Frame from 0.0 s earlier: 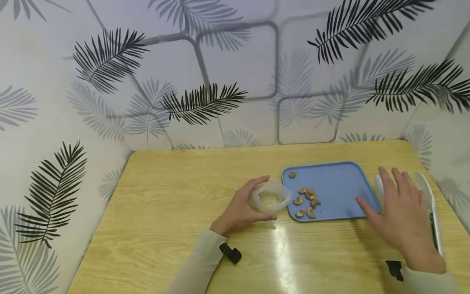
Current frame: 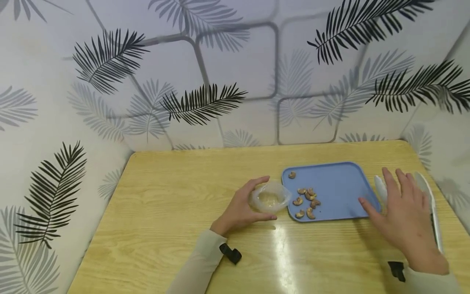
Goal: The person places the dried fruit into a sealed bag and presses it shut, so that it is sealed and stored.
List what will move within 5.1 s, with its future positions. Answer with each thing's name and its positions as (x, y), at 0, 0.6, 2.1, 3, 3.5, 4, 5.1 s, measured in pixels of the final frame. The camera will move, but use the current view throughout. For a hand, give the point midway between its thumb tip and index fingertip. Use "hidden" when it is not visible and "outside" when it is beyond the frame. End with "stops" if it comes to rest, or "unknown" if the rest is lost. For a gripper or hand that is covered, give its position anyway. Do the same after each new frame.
white-tipped metal tongs: (419, 216) (419, 216) (411, 213) (406, 206) (385, 200) (363, 195) (334, 191)
right hand: (362, 179) (388, 187) (396, 200) (392, 204) (374, 187) (346, 187) (318, 184)

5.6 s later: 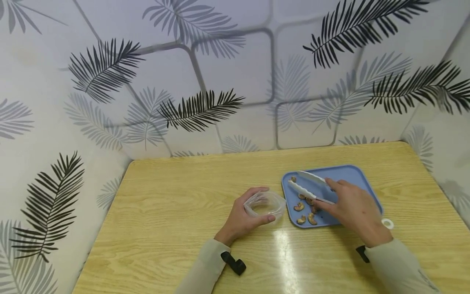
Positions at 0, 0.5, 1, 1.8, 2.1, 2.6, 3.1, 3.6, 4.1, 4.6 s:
white-tipped metal tongs: (328, 197) (325, 195) (325, 189) (324, 189) (327, 189) (332, 191) (329, 195) (320, 204) (309, 208) (303, 210)
brown cashew: (293, 179) (293, 179) (293, 179) (293, 179) (295, 177) (294, 176) (286, 181) (275, 191) (267, 199) (263, 210)
right hand: (314, 187) (312, 189) (312, 185) (313, 185) (316, 185) (319, 186) (315, 190) (307, 198) (299, 204) (293, 207)

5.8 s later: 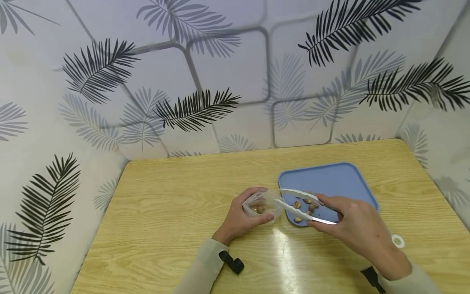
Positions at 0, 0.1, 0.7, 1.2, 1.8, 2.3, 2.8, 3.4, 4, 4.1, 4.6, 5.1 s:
white-tipped metal tongs: (320, 210) (322, 211) (328, 215) (331, 216) (331, 216) (329, 215) (328, 214) (327, 213) (327, 212) (327, 212) (326, 211) (326, 207)
right hand: (308, 204) (309, 205) (315, 208) (317, 209) (317, 210) (317, 209) (315, 209) (316, 208) (315, 206) (315, 206) (314, 205) (313, 202)

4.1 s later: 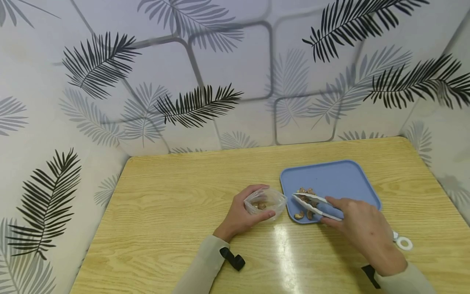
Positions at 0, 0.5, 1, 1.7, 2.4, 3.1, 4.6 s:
white-tipped metal tongs: (329, 211) (328, 210) (328, 205) (329, 204) (340, 210) (350, 215) (350, 216)
right hand: (317, 204) (316, 204) (315, 200) (315, 198) (327, 204) (336, 208) (338, 211)

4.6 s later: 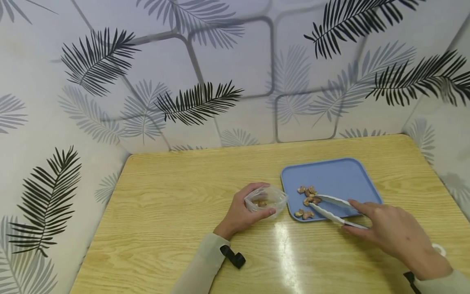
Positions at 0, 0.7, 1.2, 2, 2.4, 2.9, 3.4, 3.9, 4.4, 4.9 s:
white-tipped metal tongs: (351, 215) (351, 215) (348, 210) (327, 207) (315, 206) (303, 206) (297, 205) (297, 205) (306, 206) (318, 207)
pair of brown cashews: (316, 200) (315, 198) (310, 192) (288, 189) (276, 191) (265, 193) (261, 193) (263, 198) (263, 202) (263, 202)
right hand: (339, 209) (339, 209) (337, 204) (316, 199) (304, 200) (296, 201) (289, 201) (289, 202) (298, 201) (305, 200)

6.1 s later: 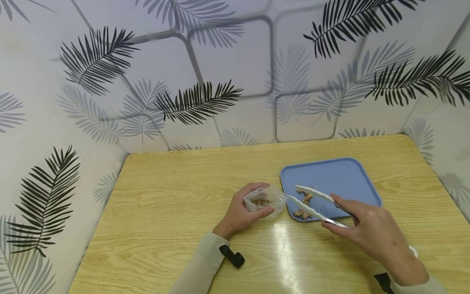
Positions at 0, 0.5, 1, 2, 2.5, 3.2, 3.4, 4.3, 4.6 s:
white-tipped metal tongs: (334, 212) (338, 213) (340, 214) (345, 216) (345, 215) (340, 208) (337, 207) (316, 204) (309, 204)
brown cashew: (306, 200) (306, 200) (306, 200) (309, 201) (310, 200) (303, 191) (301, 191) (282, 189) (275, 190)
right hand: (320, 205) (327, 207) (328, 208) (332, 209) (332, 208) (329, 202) (326, 202) (306, 198) (299, 198)

